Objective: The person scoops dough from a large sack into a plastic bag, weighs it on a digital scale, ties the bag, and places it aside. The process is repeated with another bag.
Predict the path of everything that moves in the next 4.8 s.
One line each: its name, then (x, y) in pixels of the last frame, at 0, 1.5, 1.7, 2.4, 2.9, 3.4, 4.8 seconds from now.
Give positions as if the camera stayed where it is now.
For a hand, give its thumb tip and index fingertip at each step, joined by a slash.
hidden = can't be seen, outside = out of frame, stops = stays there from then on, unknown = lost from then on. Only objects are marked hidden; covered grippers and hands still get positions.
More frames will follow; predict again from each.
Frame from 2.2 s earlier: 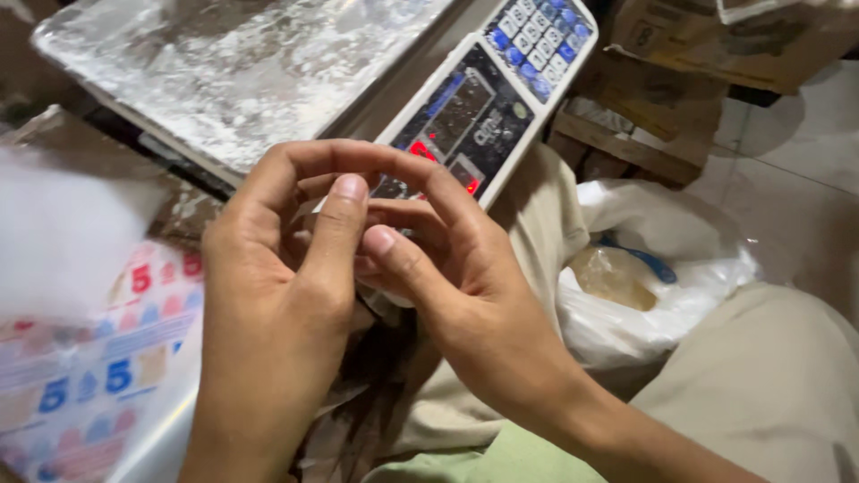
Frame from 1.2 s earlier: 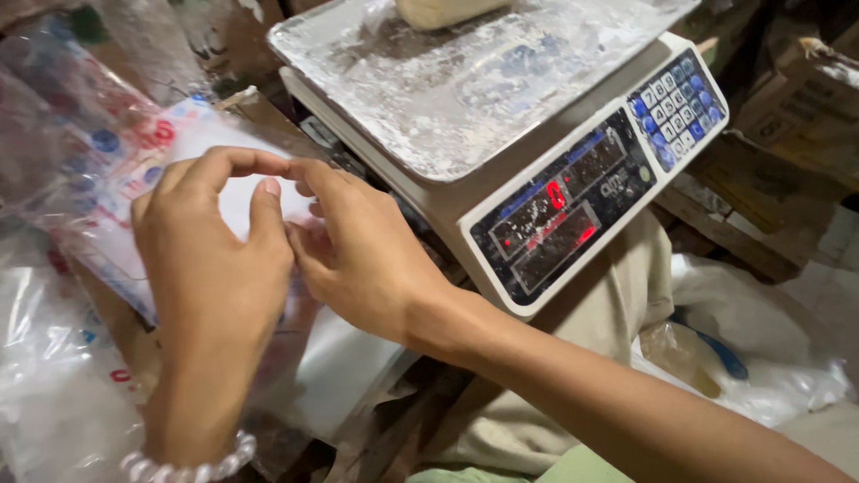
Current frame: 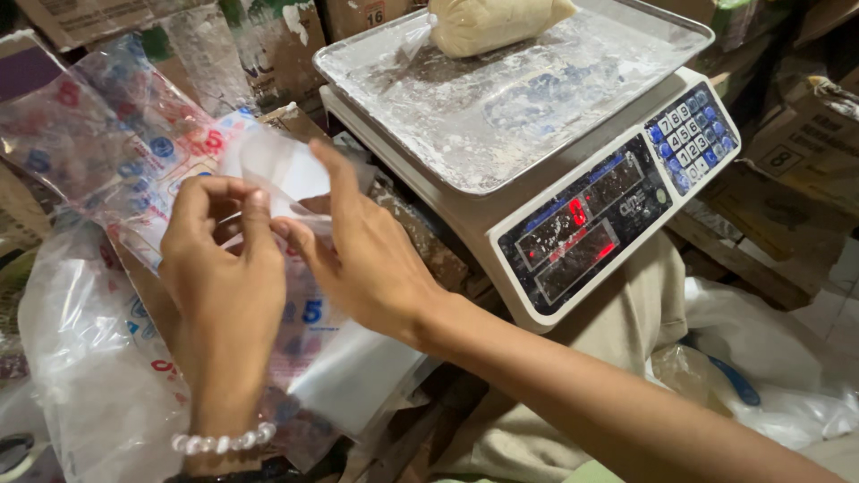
clear plastic bag: (279, 174) (271, 128) (285, 123) (545, 105) (712, 149) (803, 206) outside
left hand: (260, 192)/(255, 195) (242, 176)/(203, 118) (251, 125)/(180, 127) (489, 94)/(481, 86) (686, 112)/(666, 136) (779, 163)/(772, 147) outside
right hand: (288, 230)/(317, 149) (408, 106)/(396, 99) (459, 80)/(442, 72) (670, 120)/(651, 115) (807, 166)/(794, 154) outside outside

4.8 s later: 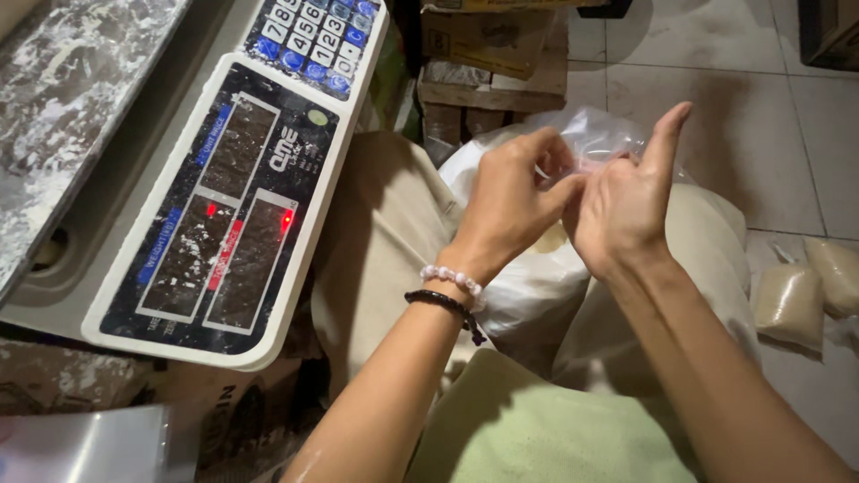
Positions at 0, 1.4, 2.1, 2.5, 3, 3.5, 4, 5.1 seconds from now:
clear plastic bag: (591, 150) (534, 202) (540, 212) (537, 218) (540, 212) (542, 205) (543, 195) (525, 210)
left hand: (589, 176)/(566, 167) (503, 187)/(505, 184) (517, 175)/(498, 192) (508, 182)/(495, 197) (508, 193)/(502, 194) (519, 170)/(535, 181) (501, 167)/(527, 158) (492, 179)/(512, 174)
right hand: (686, 111)/(579, 136) (572, 196)/(568, 198) (566, 190)/(570, 203) (559, 200)/(569, 215) (577, 198)/(582, 194) (581, 185)/(556, 182) (575, 199)/(567, 174) (536, 207)/(536, 198)

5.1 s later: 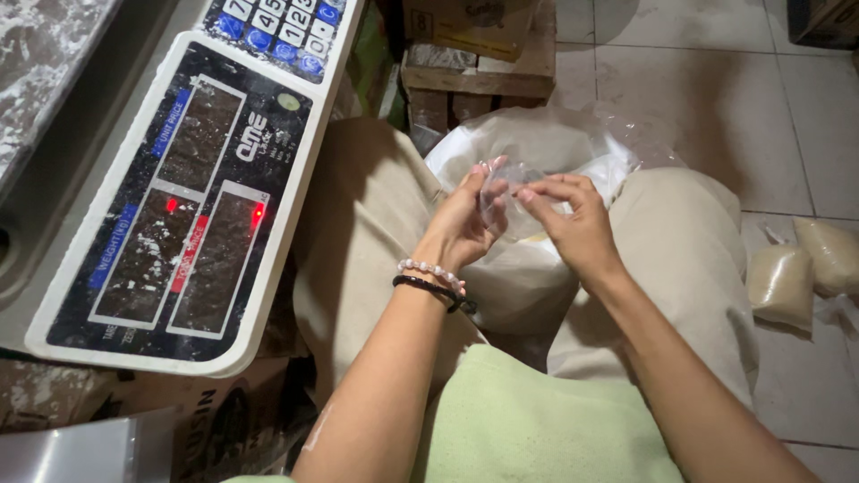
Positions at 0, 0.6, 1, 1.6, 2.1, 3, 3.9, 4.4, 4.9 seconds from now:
clear plastic bag: (513, 199) (515, 189) (539, 196) (524, 198) (527, 199) (523, 208) (498, 199) (486, 194) (494, 192)
left hand: (477, 168)/(499, 162) (504, 204)/(478, 164) (511, 203)/(543, 180) (494, 209)/(514, 183) (516, 208)/(511, 192) (490, 218)/(510, 188) (472, 205)/(483, 176) (460, 201)/(467, 174) (465, 197)/(476, 169)
right hand: (523, 195)/(523, 186) (524, 224)/(531, 176) (552, 208)/(557, 172) (555, 209)/(533, 188) (531, 215)/(532, 189) (553, 221)/(529, 198) (525, 198)/(529, 187) (510, 289)/(516, 272) (508, 216)/(496, 170)

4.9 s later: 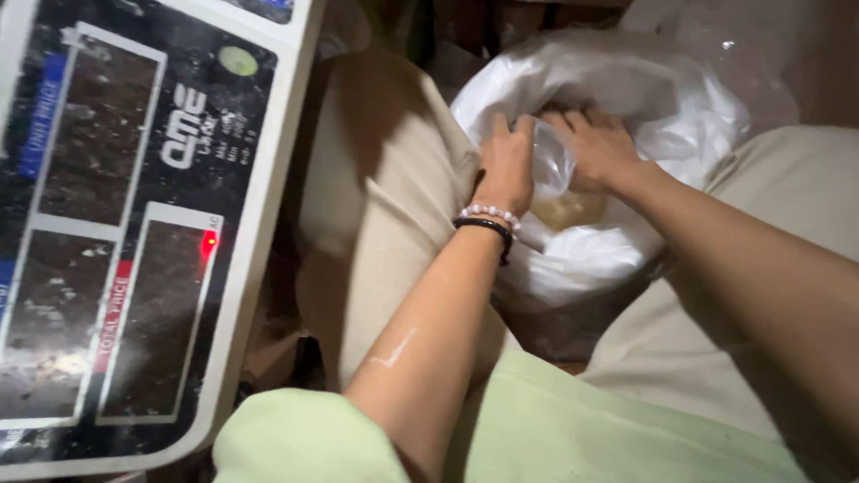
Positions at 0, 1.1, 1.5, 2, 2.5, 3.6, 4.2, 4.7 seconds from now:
clear plastic bag: (549, 158) (554, 145) (555, 154) (554, 157) (557, 160) (555, 166) (557, 176) (557, 184)
translucent plastic scoop: (574, 201) (574, 201) (574, 201) (586, 140) (573, 135) (561, 143) stops
left hand: (510, 163)/(527, 126) (515, 156)/(526, 124) (516, 155)/(527, 130) (521, 160)/(531, 138) (531, 169)/(536, 154) (528, 171)/(535, 160) (531, 173)/(539, 162) (535, 180)/(545, 170)
right hand: (562, 180)/(551, 120) (595, 181)/(565, 118) (553, 217)/(584, 175) (553, 146)/(639, 110) (530, 165)/(579, 126) (539, 136)/(537, 138) (571, 139)/(572, 145) (590, 140)/(597, 146)

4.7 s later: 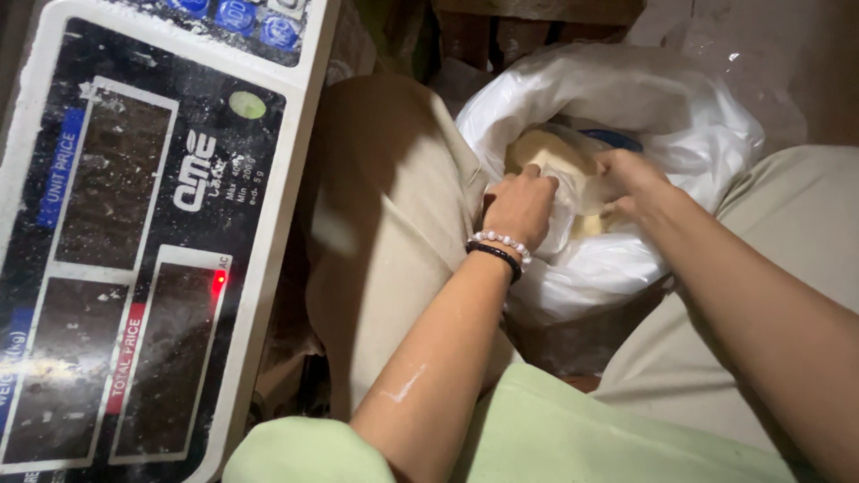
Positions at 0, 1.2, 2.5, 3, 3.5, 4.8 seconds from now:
clear plastic bag: (561, 208) (555, 191) (559, 202) (560, 189) (552, 200) (552, 201)
translucent plastic scoop: (561, 164) (634, 137) (654, 167) (666, 170) (641, 197) (621, 198)
left hand: (539, 203)/(550, 193) (526, 190)/(542, 172) (529, 192)/(549, 162) (530, 188)/(556, 147) (536, 182)/(553, 144) (541, 183)/(553, 145)
right hand: (595, 159)/(601, 165) (668, 140)/(652, 105) (683, 151)/(681, 112) (710, 155)/(718, 101) (671, 166)/(703, 105) (611, 165)/(647, 106)

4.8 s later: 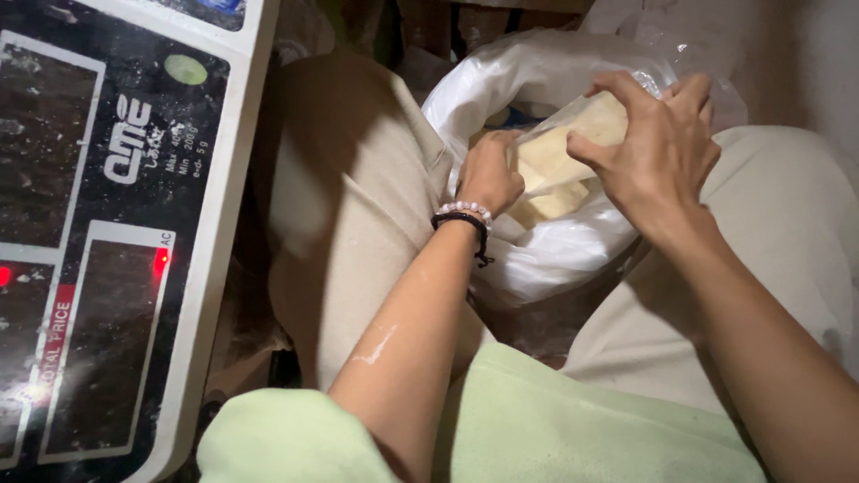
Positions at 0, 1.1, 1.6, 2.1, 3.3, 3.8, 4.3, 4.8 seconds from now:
translucent plastic scoop: (574, 141) (582, 132) (560, 140) (565, 147) (539, 146) (504, 150) (498, 146) (524, 153)
blue plastic spoon: (507, 118) (507, 118) (507, 118) (507, 118) (507, 118) (491, 113) (510, 118) (514, 141)
left hand: (509, 171)/(518, 134) (503, 170)/(506, 133) (499, 201)/(504, 177) (493, 197)/(497, 175) (494, 192)/(500, 165) (494, 195)/(496, 168) (493, 196)/(499, 168) (487, 186)/(495, 166)
right hand: (572, 146)/(600, 87) (587, 152)/(632, 88) (541, 161)/(565, 107) (535, 142)/(585, 131) (520, 148)/(559, 149) (493, 154)/(519, 145) (498, 141)/(513, 151) (555, 149)/(551, 146)

